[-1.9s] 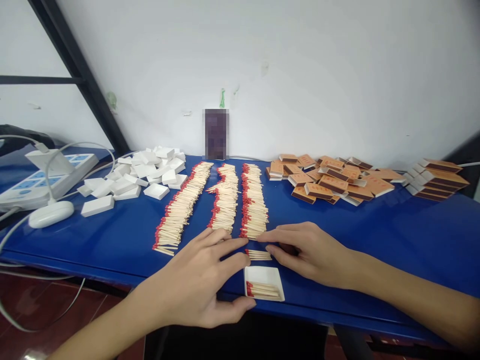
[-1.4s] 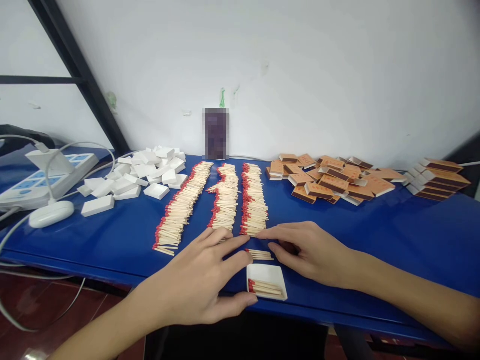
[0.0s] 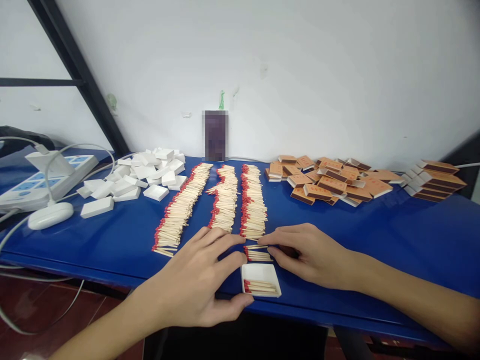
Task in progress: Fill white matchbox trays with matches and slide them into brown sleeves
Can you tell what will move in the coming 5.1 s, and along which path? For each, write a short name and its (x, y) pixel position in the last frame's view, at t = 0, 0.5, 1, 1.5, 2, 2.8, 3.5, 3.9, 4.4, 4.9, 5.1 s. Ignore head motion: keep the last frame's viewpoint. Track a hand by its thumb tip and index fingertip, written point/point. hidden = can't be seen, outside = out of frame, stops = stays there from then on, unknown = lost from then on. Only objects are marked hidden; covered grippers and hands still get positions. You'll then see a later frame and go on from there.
right hand: (271, 248)/(257, 251) (271, 246)/(256, 244) (272, 247)/(255, 245) (271, 247)/(259, 251) (271, 247)/(255, 245) (271, 247)/(258, 251) (268, 251)/(256, 250) (263, 257)/(255, 249) (261, 252)/(256, 250) stops

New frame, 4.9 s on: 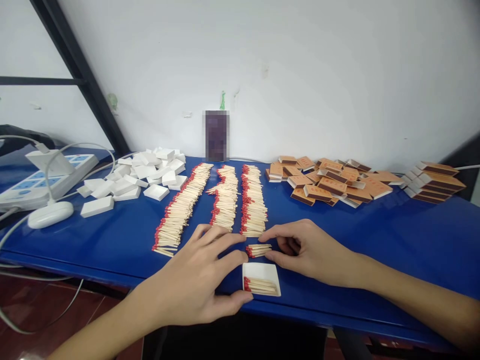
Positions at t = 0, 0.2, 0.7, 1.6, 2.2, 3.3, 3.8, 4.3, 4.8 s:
right hand: (263, 252)/(258, 247) (263, 251)/(257, 251) (264, 251)/(264, 254) (268, 246)/(267, 253) (271, 275)/(269, 284) (266, 252)/(269, 258) (270, 248)/(271, 254) (269, 250)/(275, 257) (271, 246)/(276, 255)

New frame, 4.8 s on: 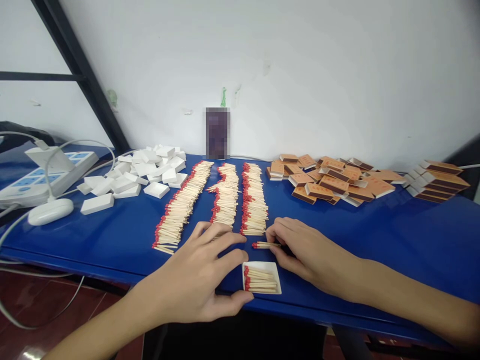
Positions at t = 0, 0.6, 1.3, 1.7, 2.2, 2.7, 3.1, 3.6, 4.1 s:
small bunch of red-tipped matches: (263, 245) (259, 275) (258, 275) hidden hidden hidden hidden hidden hidden
left hand: (246, 288)/(246, 265) (249, 291)/(243, 267) (250, 287)/(243, 265) (251, 286)/(245, 262) (249, 286)/(245, 263) (249, 287)/(244, 264) (250, 287)/(244, 264) (247, 287)/(256, 264) (248, 283)/(254, 272)
right hand: (271, 244)/(277, 253) (273, 275)/(274, 282) (274, 273)/(272, 283) (275, 284)/(265, 276) (274, 286)/(254, 281) (272, 284)/(252, 278) (272, 282)/(252, 282) (273, 283)/(263, 274) (270, 282)/(260, 275)

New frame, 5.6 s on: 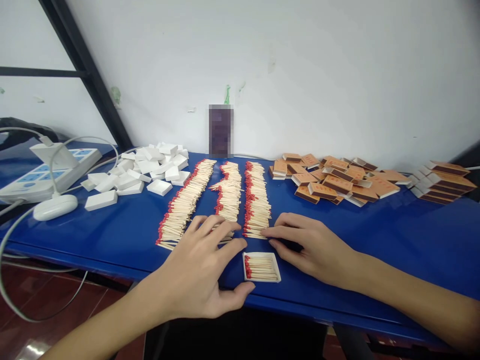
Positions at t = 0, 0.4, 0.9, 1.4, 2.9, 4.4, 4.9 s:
left hand: (249, 280)/(246, 248) (248, 280)/(248, 239) (249, 281)/(248, 236) (248, 281)/(249, 238) (247, 280)/(247, 237) (248, 279)/(246, 242) (247, 280)/(248, 243)

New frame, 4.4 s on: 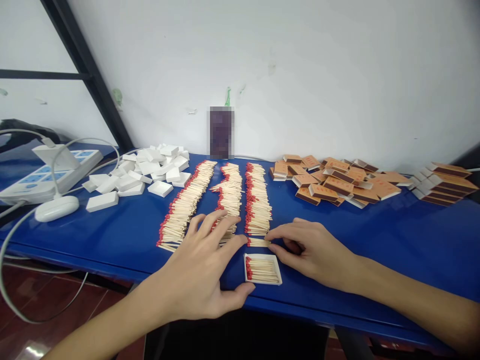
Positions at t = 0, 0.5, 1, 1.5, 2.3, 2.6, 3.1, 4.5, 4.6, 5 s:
left hand: (249, 281)/(247, 243) (248, 282)/(249, 245) (249, 282)/(250, 245) (248, 282)/(250, 240) (248, 284)/(251, 241) (248, 285)/(250, 244) (249, 284)/(250, 245) (248, 284)/(249, 233) stops
right hand: (271, 243)/(266, 244) (272, 242)/(265, 244) (273, 243)/(261, 248) (272, 244)/(268, 252) (273, 241)/(260, 238) (273, 241)/(259, 239) (272, 241)/(259, 235) (274, 239)/(266, 243) (275, 238)/(271, 245) (277, 237)/(277, 247)

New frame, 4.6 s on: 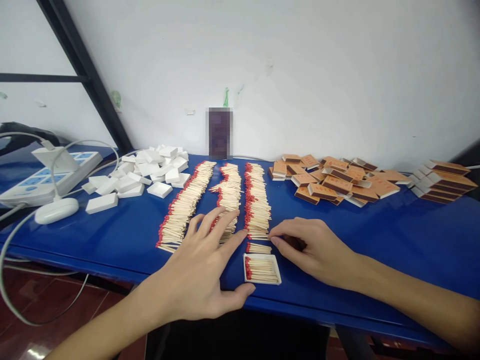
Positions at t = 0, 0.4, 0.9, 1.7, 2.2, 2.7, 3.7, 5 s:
right hand: (274, 238)/(270, 245) (276, 237)/(276, 247) (276, 236)/(269, 242) (276, 238)/(266, 241) (275, 240)/(264, 241) (274, 239)/(264, 243) (275, 240)/(260, 238) (275, 240)/(264, 244)

